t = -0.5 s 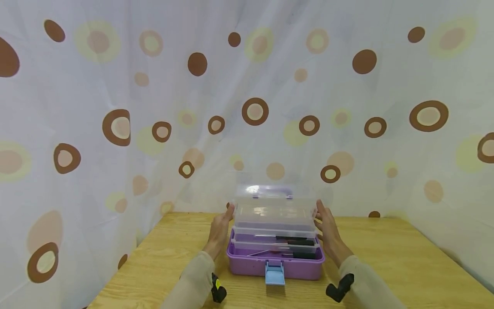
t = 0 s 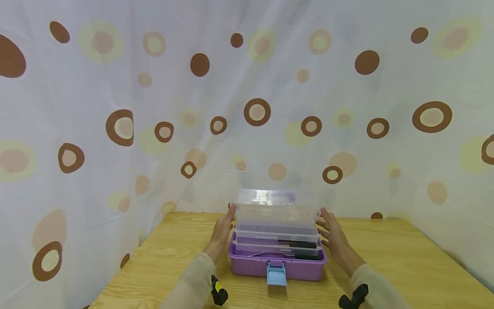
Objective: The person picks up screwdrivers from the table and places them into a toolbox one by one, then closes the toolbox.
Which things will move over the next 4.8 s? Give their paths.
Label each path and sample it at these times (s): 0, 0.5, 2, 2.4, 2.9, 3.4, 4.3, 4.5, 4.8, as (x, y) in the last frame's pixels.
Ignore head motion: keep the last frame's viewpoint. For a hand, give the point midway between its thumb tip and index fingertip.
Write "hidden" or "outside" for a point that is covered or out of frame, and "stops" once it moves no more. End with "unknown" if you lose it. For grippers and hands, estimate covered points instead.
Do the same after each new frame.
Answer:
left hand: (242, 206) (241, 209) (240, 220) (241, 227) (241, 231) (242, 234) stops
right hand: (323, 208) (324, 211) (323, 223) (322, 228) (322, 233) (321, 237) stops

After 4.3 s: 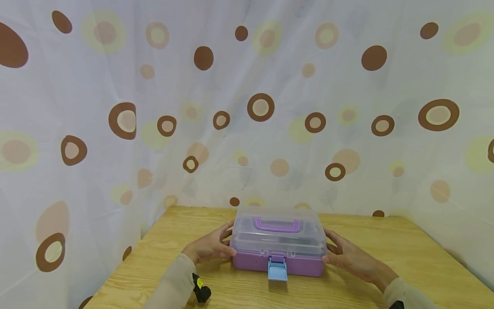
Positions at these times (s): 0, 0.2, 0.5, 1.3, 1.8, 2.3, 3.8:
left hand: (243, 232) (243, 232) (244, 231) (256, 224) (270, 234) (271, 242) (272, 241)
right hand: (323, 237) (323, 237) (324, 237) (333, 244) (304, 274) (291, 272) (289, 271)

